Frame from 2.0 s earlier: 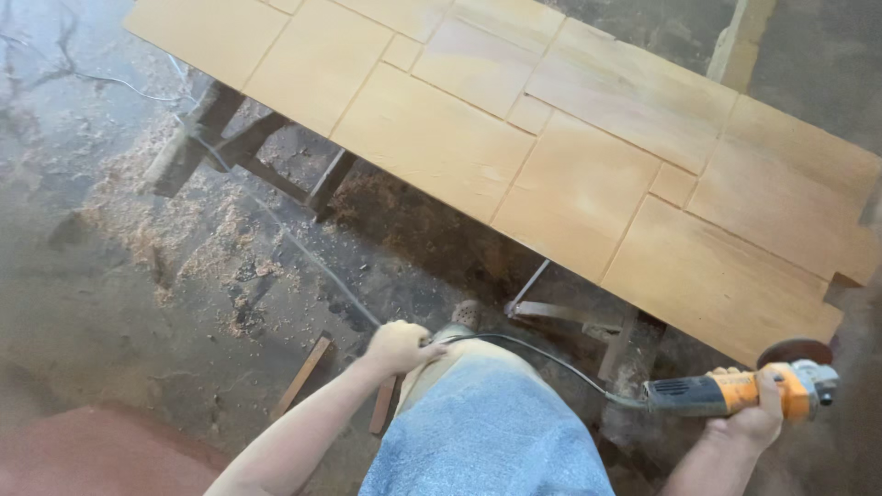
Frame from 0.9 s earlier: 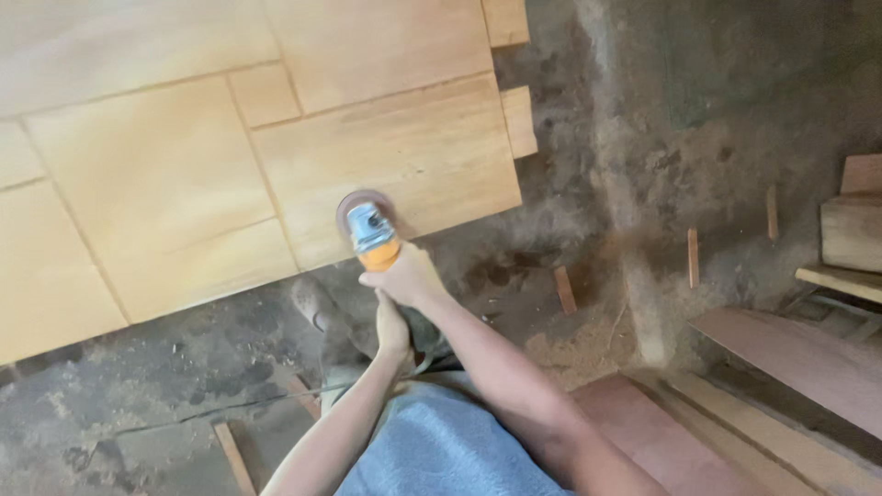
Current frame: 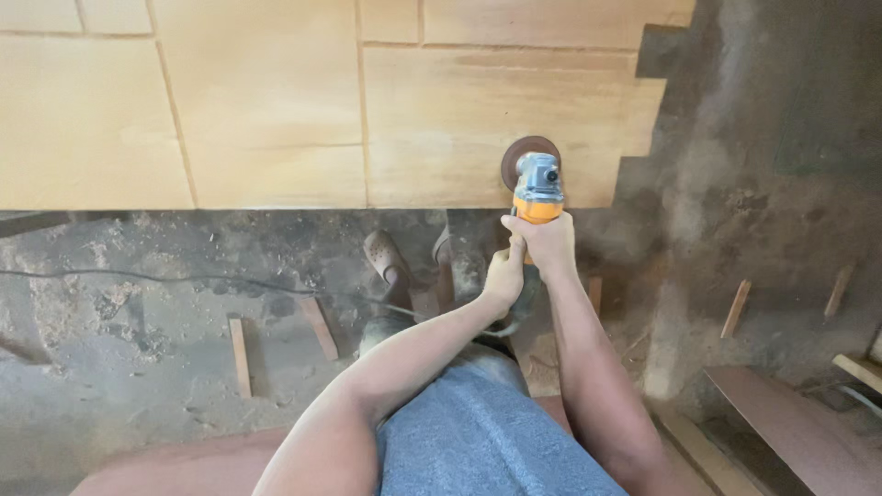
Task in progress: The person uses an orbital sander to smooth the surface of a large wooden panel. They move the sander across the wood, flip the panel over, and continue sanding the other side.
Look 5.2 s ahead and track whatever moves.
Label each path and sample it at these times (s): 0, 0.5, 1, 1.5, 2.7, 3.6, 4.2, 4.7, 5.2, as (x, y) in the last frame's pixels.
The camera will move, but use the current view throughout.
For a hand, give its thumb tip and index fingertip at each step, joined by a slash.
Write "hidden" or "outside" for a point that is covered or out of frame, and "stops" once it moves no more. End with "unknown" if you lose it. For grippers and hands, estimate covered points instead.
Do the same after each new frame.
orange and grey corded disc sander: (537, 209) (444, 199) (394, 221) (582, 238) (403, 211) (603, 217) (531, 203) (469, 194) (430, 185)
left hand: (517, 236)/(531, 257) (431, 231)/(456, 233) (398, 257)/(424, 244) (558, 259)/(562, 279) (396, 239)/(420, 234) (586, 240)/(582, 263) (511, 231)/(523, 246) (452, 224)/(475, 236) (426, 222)/(453, 220)
right hand: (507, 217)/(516, 215) (412, 215)/(429, 205) (372, 243)/(393, 221) (556, 237)/(562, 234) (373, 220)/(392, 209) (579, 218)/(586, 216) (500, 204)/(509, 203) (436, 197)/(449, 191) (410, 203)/(432, 188)

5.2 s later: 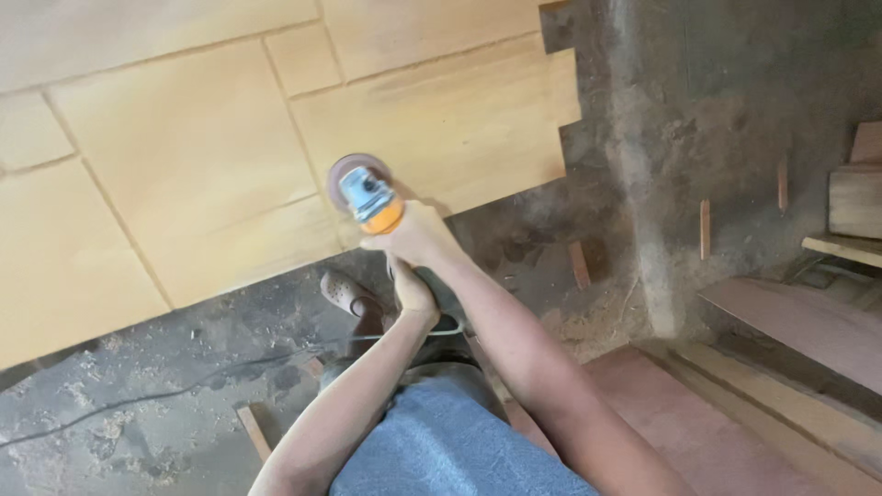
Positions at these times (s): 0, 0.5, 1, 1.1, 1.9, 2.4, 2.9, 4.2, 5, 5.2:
orange and grey corded disc sander: (382, 216) (565, 169) (526, 186) (521, 184) (406, 200) (434, 199) (586, 141) (409, 182) (423, 182) (496, 168)
left hand: (390, 251)/(417, 239) (547, 201)/(548, 221) (515, 214)/(521, 242) (511, 214)/(516, 239) (403, 241)/(425, 232) (436, 234)/(458, 225) (569, 168)/(570, 202) (411, 218)/(442, 207) (426, 223)/(452, 213) (484, 202)/(506, 204)
right hand: (365, 243)/(382, 221) (539, 176)/(544, 174) (502, 192)/(508, 186) (494, 194)/(500, 190) (387, 221)/(405, 211) (428, 223)/(439, 205) (564, 143)/(565, 145) (400, 205)/(414, 187) (421, 206)/(434, 182) (483, 180)/(494, 172)

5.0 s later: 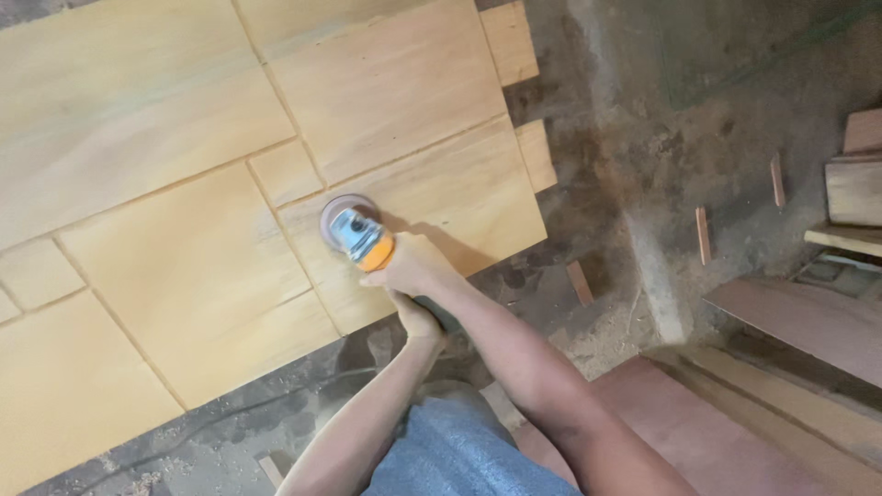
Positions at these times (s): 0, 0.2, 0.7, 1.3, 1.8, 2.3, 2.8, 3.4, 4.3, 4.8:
orange and grey corded disc sander: (375, 251) (445, 222) (533, 175) (495, 179) (492, 189) (398, 217) (356, 241) (374, 251) (337, 281) (541, 213)
left hand: (389, 287)/(418, 267) (442, 255)/(469, 248) (521, 204)/(535, 229) (490, 210)/(508, 230) (483, 217)/(500, 242) (394, 247)/(427, 260) (365, 272)/(393, 256) (388, 285)/(409, 264) (351, 316)/(379, 294) (528, 240)/(545, 263)
right hand: (368, 282)/(382, 252) (426, 244)/(439, 230) (510, 182)/(516, 181) (474, 193)/(482, 187) (461, 198)/(467, 193) (365, 237)/(378, 229) (338, 271)/(352, 248) (352, 279)/(366, 256) (319, 318)/(337, 293) (515, 225)/(519, 226)

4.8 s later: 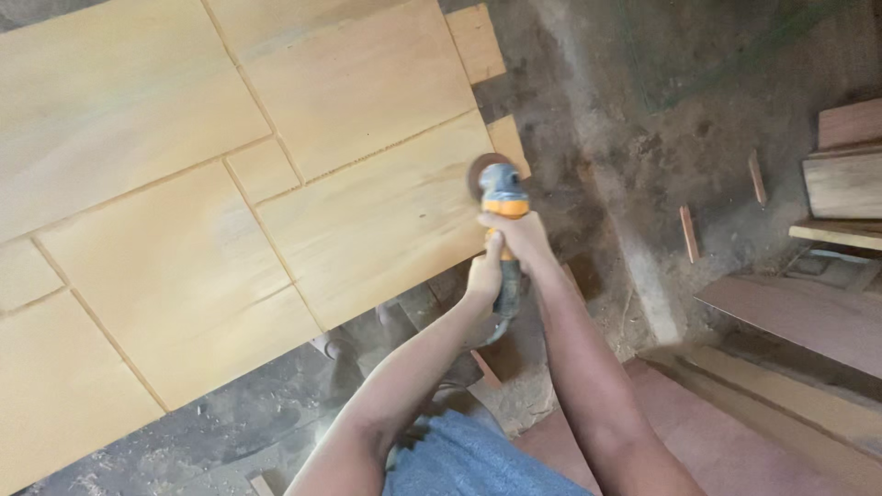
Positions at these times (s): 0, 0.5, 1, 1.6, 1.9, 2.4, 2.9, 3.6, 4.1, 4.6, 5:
orange and grey corded disc sander: (506, 209) (480, 201) (410, 190) (451, 187) (467, 158) (462, 162) (499, 177) (381, 232) (458, 204) (426, 208) (391, 226)
left hand: (494, 237)/(513, 259) (475, 224)/(499, 241) (404, 227)/(433, 233) (447, 209)/(475, 228) (466, 175)/(489, 210) (462, 188)/(477, 216) (499, 208)/(512, 238) (386, 257)/(419, 252) (456, 223)/(474, 247) (422, 235)/(448, 247) (403, 251)/(433, 244)
right hand: (480, 222)/(485, 223) (465, 208)/(474, 205) (387, 211)/(405, 202) (447, 168)/(444, 189) (467, 131)/(456, 157) (462, 138)/(452, 161) (500, 159)/(487, 185) (371, 227)/(383, 238) (457, 179)/(448, 201) (416, 193)/(414, 214) (386, 222)/(396, 236)

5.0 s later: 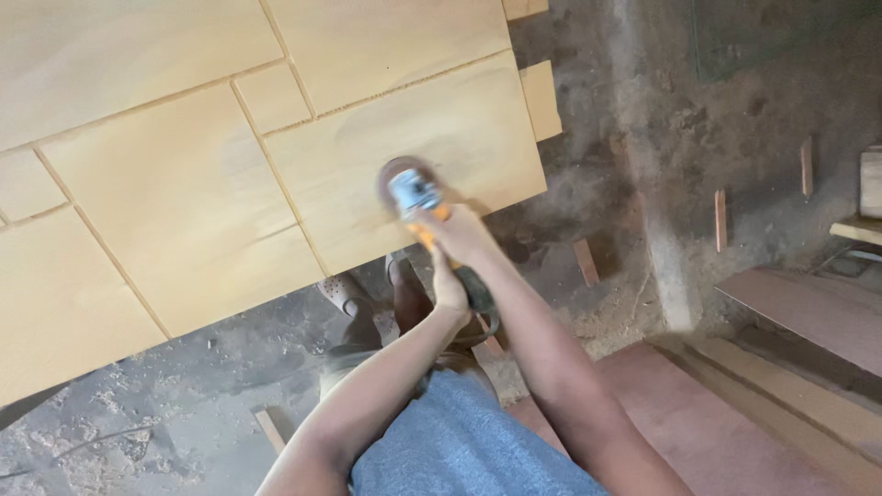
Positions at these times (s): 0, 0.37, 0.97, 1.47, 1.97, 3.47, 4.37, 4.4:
orange and grey corded disc sander: (426, 218) (505, 195) (470, 181) (454, 186) (335, 238) (470, 259) (501, 253) (507, 251)
left hand: (435, 244)/(466, 240) (497, 215)/(509, 249) (465, 207)/(496, 216) (451, 208)/(477, 225) (339, 272)/(379, 253) (465, 282)/(481, 304) (497, 276)/(513, 283) (501, 274)/(517, 282)
right hand: (421, 214)/(430, 229) (513, 171)/(495, 192) (460, 163)/(457, 189) (453, 162)/(445, 185) (312, 239)/(334, 248) (471, 244)/(457, 261) (498, 242)/(491, 254) (504, 239)/(495, 252)

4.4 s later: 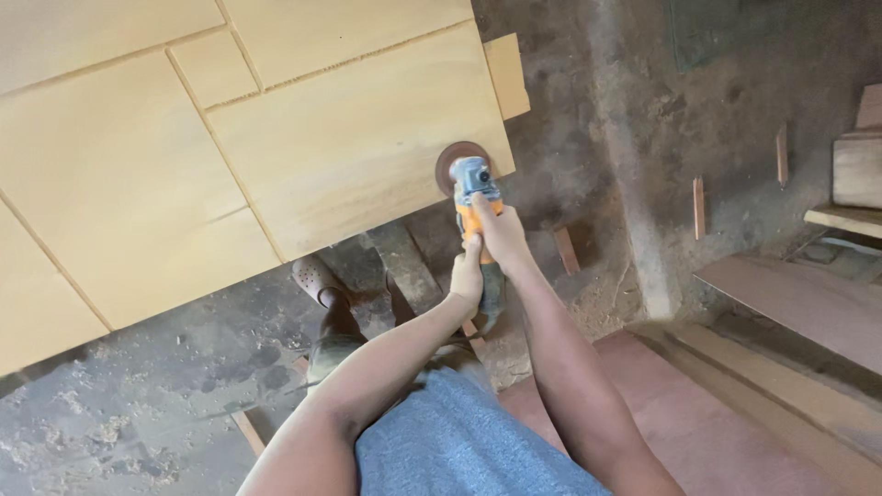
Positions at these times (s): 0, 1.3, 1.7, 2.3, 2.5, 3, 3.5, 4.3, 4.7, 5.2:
orange and grey corded disc sander: (478, 212) (445, 212) (397, 231) (371, 225) (450, 196) (464, 162) (302, 143) (493, 73) (420, 97) (333, 134)
left hand: (473, 237)/(491, 247) (441, 239)/(463, 253) (394, 259)/(418, 261) (377, 254)/(410, 240) (445, 218)/(469, 223) (461, 184)/(480, 212) (314, 173)/(356, 151) (487, 94)/(504, 130) (418, 126)/(447, 148) (333, 168)/(376, 162)
right hand: (473, 198)/(466, 213) (440, 194)/(429, 212) (381, 219)/(380, 230) (356, 226)/(373, 233) (443, 179)/(442, 199) (466, 137)/(456, 162) (281, 137)/(307, 146) (497, 30)/(480, 68) (409, 64)/(409, 96) (304, 114)/(319, 131)

